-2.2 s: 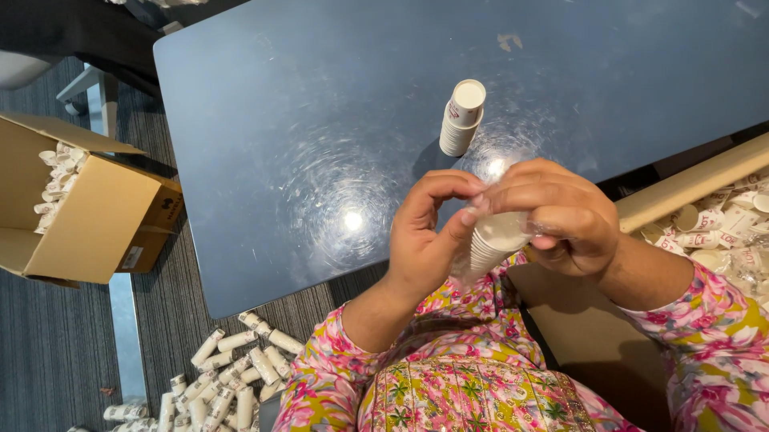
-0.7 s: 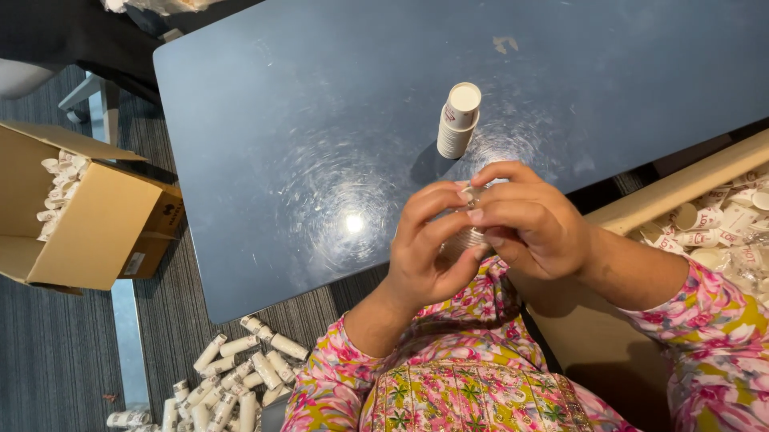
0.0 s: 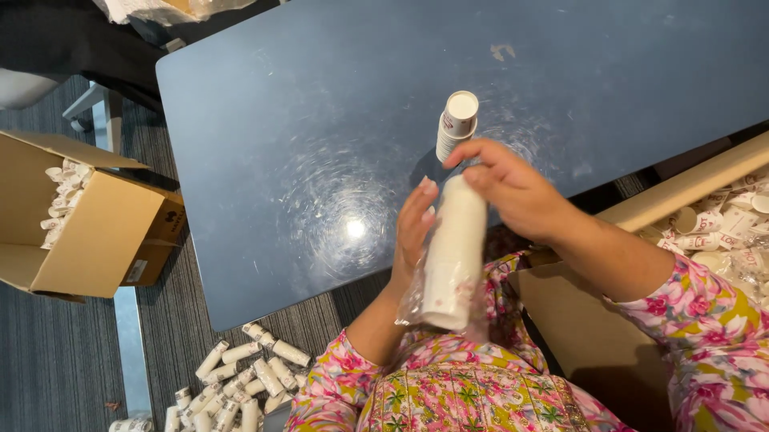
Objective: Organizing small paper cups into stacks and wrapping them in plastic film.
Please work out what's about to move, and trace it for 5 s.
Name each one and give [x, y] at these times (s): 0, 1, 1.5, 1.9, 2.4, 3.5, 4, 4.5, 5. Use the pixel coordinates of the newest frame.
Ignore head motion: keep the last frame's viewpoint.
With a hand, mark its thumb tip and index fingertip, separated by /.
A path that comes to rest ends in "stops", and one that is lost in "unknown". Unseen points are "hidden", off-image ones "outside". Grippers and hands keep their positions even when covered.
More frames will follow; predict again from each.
plastic-wrapped stack of paper cups: [454, 254] [374, 153] stops
clear plastic sleeve: hidden hidden [756, 277] [713, 280] [722, 268] [723, 265] [486, 269] [409, 227] [413, 223]
left hand: [471, 250]/[427, 210] [388, 204]/[346, 185] [647, 251]/[676, 234] [664, 258]/[683, 226] [631, 252]/[669, 212] [652, 274]/[643, 257] [504, 318]/[428, 234] [433, 251]/[359, 215] [439, 249]/[368, 210]
right hand: [479, 162]/[463, 155] [580, 163]/[600, 104] outside [713, 304]/[717, 297] [741, 282]/[733, 266] [670, 320]/[741, 290] [520, 247]/[514, 210] [470, 167]/[485, 94] [450, 172]/[451, 129]

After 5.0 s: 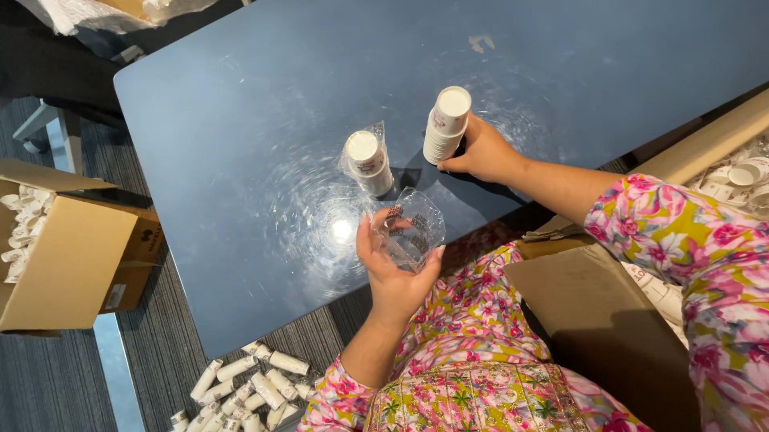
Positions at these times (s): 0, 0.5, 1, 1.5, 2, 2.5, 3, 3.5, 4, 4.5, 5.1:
tall stack of paper cups: [446, 126] [496, 167] [506, 214] [519, 210] [509, 228] [520, 218] [513, 239] [516, 240] [509, 226] [510, 245] [510, 271]
clear plastic sleeve: [411, 227] [432, 221] [447, 231] [461, 236] [468, 232] [478, 227] [477, 227] [449, 214] [473, 216] [498, 252] [486, 282]
left hand: [439, 250]/[364, 217] [446, 247]/[393, 181] [473, 255]/[452, 174] [479, 254]/[471, 174] [490, 241]/[471, 168] [486, 242]/[484, 184] [510, 253]/[485, 173] [521, 250]/[528, 221] [498, 251]/[486, 189] [510, 303]/[506, 243] [488, 259]/[495, 223]
right hand: [442, 169]/[439, 126] [523, 198]/[506, 150] [561, 211]/[528, 174] [563, 214]/[520, 171] [523, 257]/[499, 204] [523, 237]/[523, 175] [507, 255]/[493, 215] [514, 231]/[502, 184] [535, 207]/[519, 179] [526, 211]/[530, 192] [525, 241]/[522, 226]

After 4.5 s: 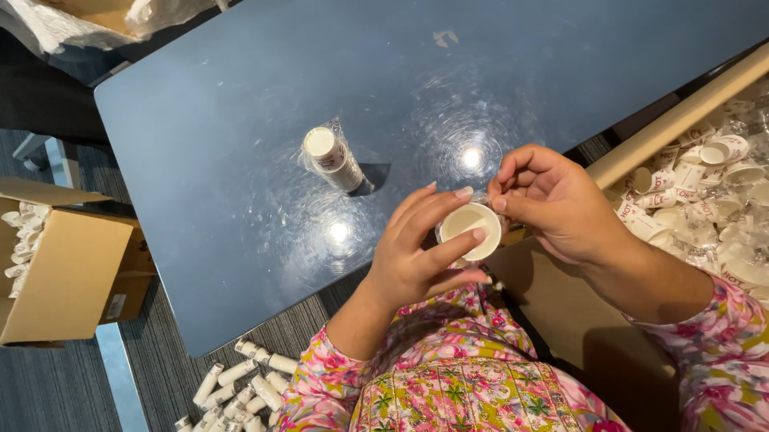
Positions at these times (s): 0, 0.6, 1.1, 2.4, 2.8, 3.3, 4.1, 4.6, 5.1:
tall stack of paper cups: [467, 235] [460, 262] [450, 263] [488, 212] [499, 237] [499, 287] [430, 195] [384, 154] [414, 155]
clear plastic sleeve: [470, 242] [458, 274] [449, 275] [495, 210] [509, 222] [503, 291] [432, 191] [387, 154] [415, 158]
left hand: [489, 293]/[479, 233] [463, 251]/[467, 213] [450, 227]/[446, 207] [492, 261]/[428, 197] [505, 260]/[493, 235] [488, 238]/[462, 208] [476, 209]/[434, 167] [408, 171]/[361, 153] [367, 186]/[313, 180]
right hand: [502, 200]/[505, 180] [501, 230]/[496, 215] [490, 230]/[484, 219] [534, 190]/[549, 185] [536, 196]/[550, 180] [493, 228]/[494, 206] [484, 173]/[465, 152] [463, 188]/[447, 174] [420, 185]/[409, 154]

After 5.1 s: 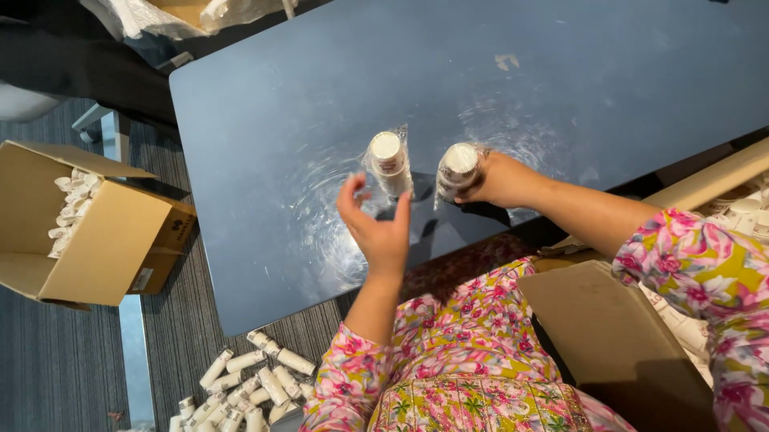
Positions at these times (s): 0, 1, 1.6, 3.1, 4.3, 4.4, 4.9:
tall stack of paper cups: [459, 170] [426, 131] stops
clear plastic sleeve: [459, 174] [427, 130] stops
small white paper cup: hidden hidden [610, 267] [469, 177] stops
small white paper cup: hidden hidden hidden hidden [599, 295] [586, 292] [443, 175]
left hand: [410, 195]/[361, 183] [409, 234]/[399, 220] [584, 278]/[605, 263] [468, 207]/[436, 179] [592, 320]/[601, 283] [573, 311]/[590, 286] [448, 186]/[438, 161]
right hand: [458, 201]/[450, 170] [725, 258]/[725, 227] [601, 281]/[616, 248] [605, 272]/[628, 258] [624, 313]/[616, 295] [615, 316]/[610, 291] [652, 252]/[653, 234]

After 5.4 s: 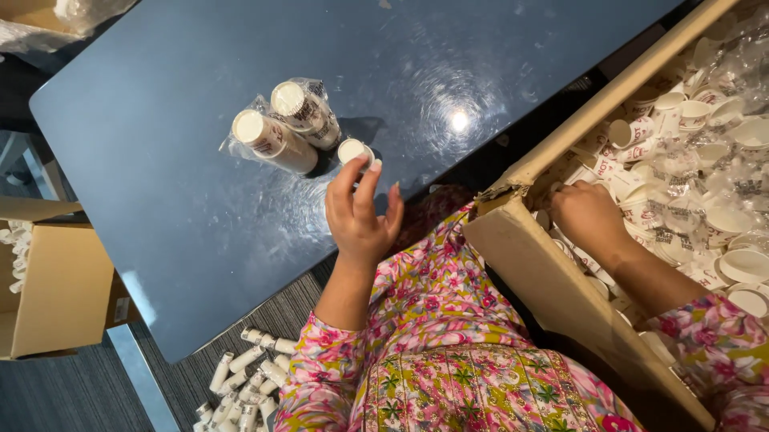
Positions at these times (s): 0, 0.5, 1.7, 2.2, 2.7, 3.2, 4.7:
small white paper cup: hidden [583, 184] [364, 165] [350, 155] [350, 155] [350, 155] hidden
small white paper cup: hidden hidden hidden hidden hidden [614, 183] [352, 157]
left hand: [393, 180]/[374, 163] [551, 242]/[534, 162] [380, 169]/[356, 142] [435, 205]/[421, 186] [442, 217]/[441, 201] [450, 223]/[443, 204] [367, 168]/[345, 138]
right hand: [558, 211]/[561, 212] [602, 215]/[630, 184] [616, 188]/[620, 155] [545, 229]/[542, 209] [537, 233]/[536, 224] [590, 189]/[611, 134] [543, 254]/[550, 220]

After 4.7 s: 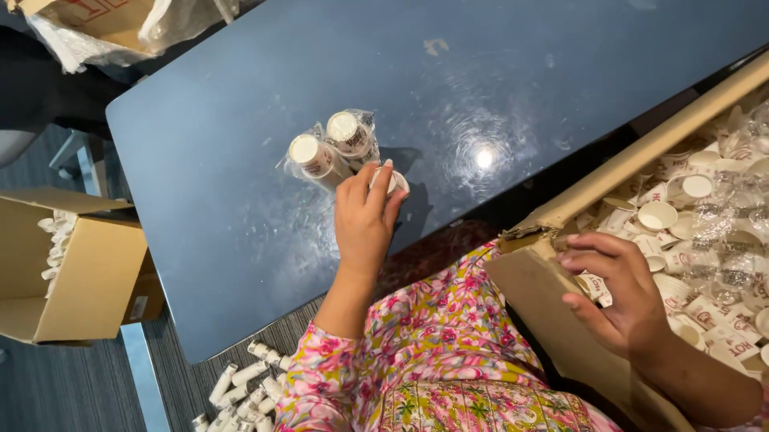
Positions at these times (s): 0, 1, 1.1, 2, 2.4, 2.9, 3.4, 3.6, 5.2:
small white paper cup: hidden hidden hidden [646, 205] [473, 211] [393, 184] [428, 192] [429, 180] [394, 174]
left hand: [402, 195]/[386, 166] [418, 203]/[387, 164] [428, 207]/[389, 179] [616, 262]/[644, 196] [495, 228]/[477, 205] [407, 192]/[389, 163] [436, 188]/[417, 163] [438, 175]/[427, 162] [457, 239]/[428, 220]
right hand: [564, 293]/[572, 261] [635, 239]/[648, 215] [709, 192]/[725, 171] [677, 200]/[678, 192] [594, 276]/[594, 244] [567, 293]/[559, 263] [616, 209]/[640, 178] [602, 212]/[624, 190] [721, 244]/[709, 246]

